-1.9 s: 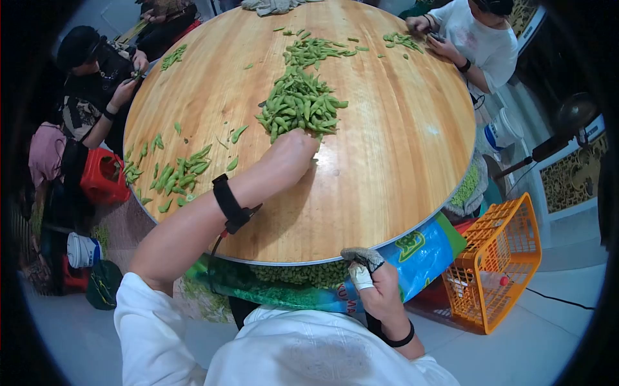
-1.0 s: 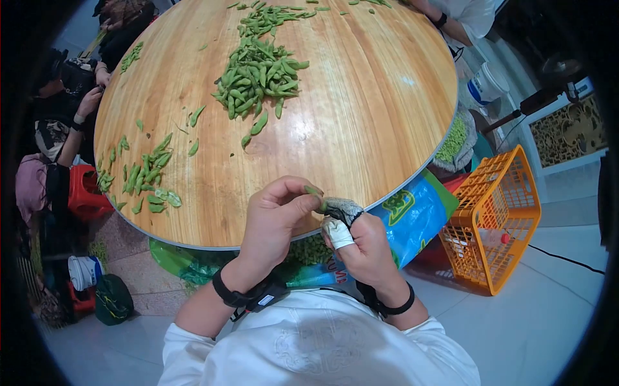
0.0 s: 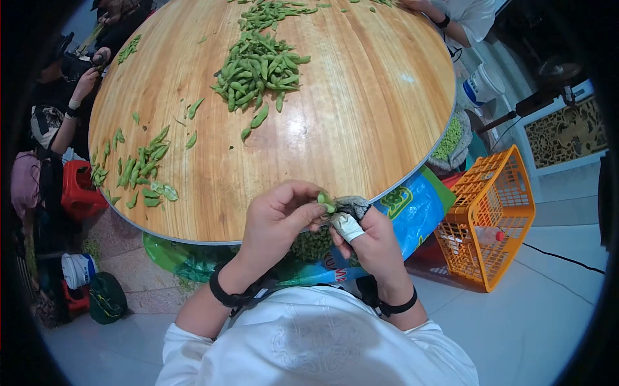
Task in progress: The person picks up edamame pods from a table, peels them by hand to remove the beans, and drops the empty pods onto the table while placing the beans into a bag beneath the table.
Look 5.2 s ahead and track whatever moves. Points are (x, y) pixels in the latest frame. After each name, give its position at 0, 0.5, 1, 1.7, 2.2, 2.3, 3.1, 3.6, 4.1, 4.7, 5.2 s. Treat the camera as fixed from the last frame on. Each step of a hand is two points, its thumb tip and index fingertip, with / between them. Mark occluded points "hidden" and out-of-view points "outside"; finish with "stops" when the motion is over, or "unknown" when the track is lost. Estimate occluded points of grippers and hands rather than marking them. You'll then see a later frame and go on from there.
green edamame pod: (326, 203) (329, 230) (344, 210) hidden hidden hidden hidden hidden hidden hidden hidden
long green edamame pod: (260, 117) (260, 117) (260, 117) (278, 132) (295, 147) (305, 163) (319, 189) (324, 183) (331, 220) (339, 254) (329, 225)
left hand: (321, 211)/(322, 203) (323, 229)/(324, 218) (320, 246)/(326, 240) (260, 118)/(252, 111) (294, 148)/(300, 146) (302, 165)/(308, 161) (315, 190)/(318, 183) (331, 196)/(331, 183) (320, 216)/(324, 206) (321, 260)/(326, 253) (318, 236)/(315, 226)
right hand: (337, 220)/(329, 216) (336, 213)/(337, 220) (358, 200)/(353, 200) (330, 230)/(313, 216) (336, 193)/(324, 174) (334, 195)/(323, 177) (337, 214)/(327, 199) (340, 203)/(334, 196) (342, 212)/(342, 205) (350, 233)/(346, 240) (346, 222)/(341, 218)

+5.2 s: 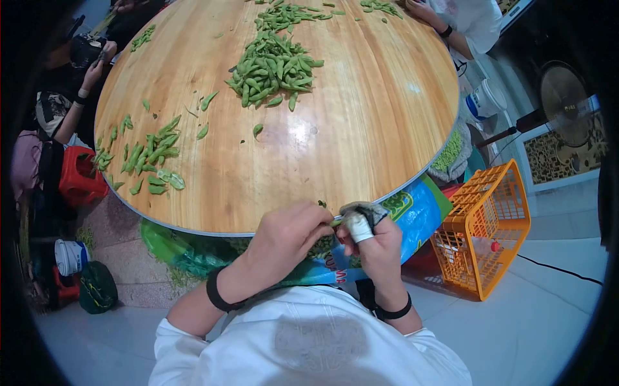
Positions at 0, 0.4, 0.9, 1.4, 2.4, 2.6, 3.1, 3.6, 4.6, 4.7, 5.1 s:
short green edamame pod: (257, 129) (257, 129) (257, 129) (266, 144) (286, 177) (288, 181) (300, 202) (310, 214) (313, 214) (312, 214) (309, 208)
left hand: (325, 231)/(323, 221) (293, 201)/(291, 194) (206, 131)/(208, 126) (251, 135)/(251, 131) (262, 172)/(265, 165) (264, 175)/(266, 170) (282, 195)/(281, 183) (296, 208)/(295, 198) (306, 221)/(307, 207) (303, 219)/(304, 202) (300, 220)/(299, 195)
right hand: (352, 219)/(347, 216) (375, 212)/(369, 207) (439, 257)/(425, 237) (373, 193)/(357, 170) (287, 198)/(276, 172) (287, 204)/(278, 178) (303, 221)/(293, 211) (321, 216)/(308, 215) (324, 228)/(314, 223) (325, 227)/(315, 227) (319, 227)/(320, 214)

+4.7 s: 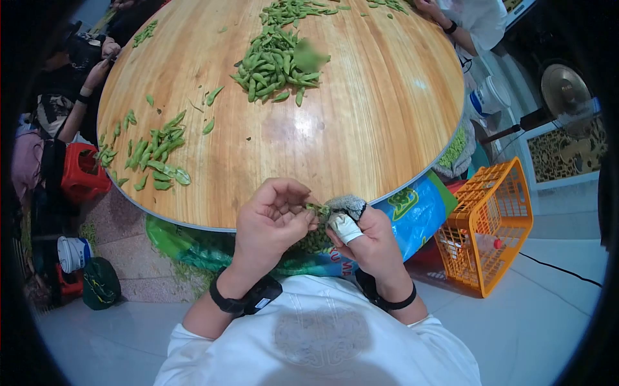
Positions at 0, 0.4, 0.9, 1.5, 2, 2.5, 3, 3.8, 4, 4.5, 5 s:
short green edamame pod: (319, 209) (315, 204) (322, 228) (348, 227) hidden hidden hidden hidden hidden hidden hidden
green edamame pod: hidden hidden hidden hidden hidden hidden (292, 140) (302, 161) (306, 168) (316, 170) (322, 190)
left hand: (312, 215)/(313, 198) (308, 216)/(307, 190) (314, 233)/(311, 207) (315, 261)/(316, 249) (185, 169)/(187, 156) (256, 93)/(245, 94) (290, 141)/(287, 132) (302, 162)/(298, 152) (305, 168)/(304, 156) (309, 172)/(312, 158) (313, 195)/(315, 182)
right hand: (333, 223)/(324, 223) (328, 223)/(329, 210) (330, 230)/(330, 220) (356, 225)/(354, 219) (350, 232)/(336, 220) (351, 226)/(336, 209) (317, 176)/(308, 163) (318, 185)/(313, 178) (320, 188)/(312, 184) (331, 188)/(324, 185) (331, 186)/(331, 190)

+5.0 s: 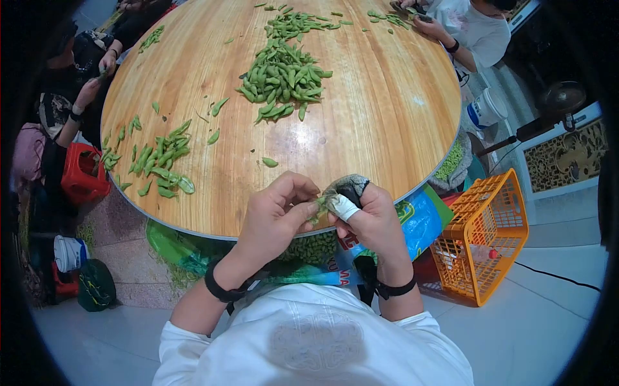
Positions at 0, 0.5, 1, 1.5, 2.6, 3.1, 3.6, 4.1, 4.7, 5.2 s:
green edamame pod: (323, 203) (330, 224) (337, 223) (334, 223) hidden hidden hidden hidden hidden hidden
short green edamame pod: (270, 162) (270, 162) (270, 162) (270, 162) (270, 164) (313, 200) (301, 192) (306, 200) stops
left hand: (314, 207)/(317, 195) (315, 225)/(327, 219) (326, 229)/(326, 221) (319, 236)/(324, 226) (257, 168)/(263, 156) (307, 206)/(307, 196) (290, 188)/(290, 183) (296, 198)/(295, 195) stops
right hand: (332, 199)/(331, 202) (343, 207)/(338, 211) (343, 205)/(341, 208) (346, 208)/(346, 215) (324, 223)/(313, 217) (320, 207)/(316, 195) (316, 209)/(304, 200) (316, 217)/(308, 202) (316, 221)/(310, 209) (313, 222)/(307, 206)

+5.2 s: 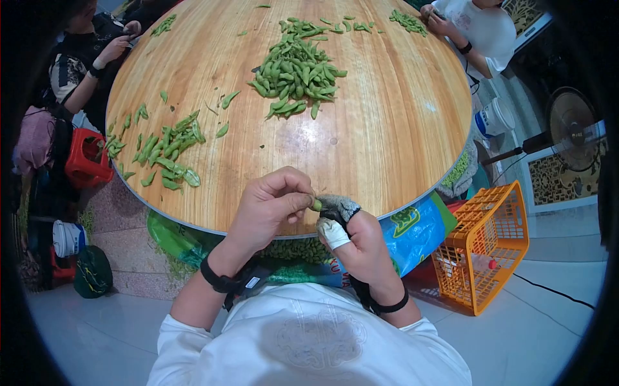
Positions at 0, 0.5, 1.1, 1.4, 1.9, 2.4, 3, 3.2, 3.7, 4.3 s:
short green edamame pod: (316, 204) (316, 204) (344, 208) (308, 221) hidden hidden hidden hidden hidden hidden
green edamame pod: hidden hidden hidden hidden hidden (299, 128) (328, 175) (334, 182) (335, 225) hidden
left hand: (307, 199)/(308, 195) (320, 207)/(318, 196) (317, 248)/(322, 237) (305, 228)/(306, 214) (276, 99)/(273, 95) (298, 118)/(297, 116) (323, 166)/(325, 159) (328, 177)/(329, 168) (321, 218)/(325, 215) (259, 109)/(264, 104)
right hand: (323, 224)/(316, 207) (324, 223)/(322, 205) (349, 222)/(348, 206) (321, 241)/(317, 216) (354, 213)/(340, 195) (354, 180)/(337, 168) (337, 201)/(331, 182) (340, 202)/(334, 185) (344, 226)/(338, 229) (329, 248)/(323, 240)

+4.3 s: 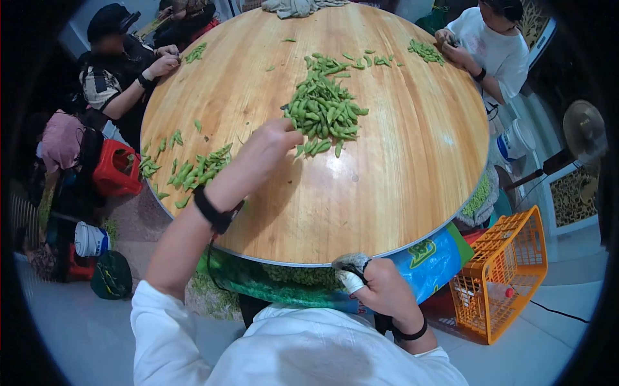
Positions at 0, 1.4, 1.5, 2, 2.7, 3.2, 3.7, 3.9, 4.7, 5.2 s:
green edamame pod: (299, 151) (346, 249) (350, 252) hidden hidden hidden hidden hidden hidden hidden
green edamame pod: hidden hidden hidden hidden (336, 198) (353, 223) (355, 234) (358, 259) (258, 164) (258, 164)
curved green edamame pod: hidden hidden hidden hidden (325, 171) (325, 171) (325, 171) (325, 171) (326, 173) (349, 198)
left hand: (288, 148)/(292, 144) (339, 250)/(342, 244) (338, 255)/(343, 248) (276, 152)/(285, 148) (335, 202)/(338, 196) (351, 215)/(349, 213) (356, 234)/(351, 228) (353, 261)/(351, 254) (316, 179)/(319, 170) (343, 197)/(344, 191)
right hand: (345, 277)/(341, 269) (361, 248)/(355, 258) (358, 251)/(354, 260) (349, 285)/(345, 274) (365, 245)/(360, 228) (362, 246)/(357, 235) (362, 246)/(357, 244) (370, 256)/(363, 259) (349, 283)/(354, 282) (368, 233)/(356, 222)

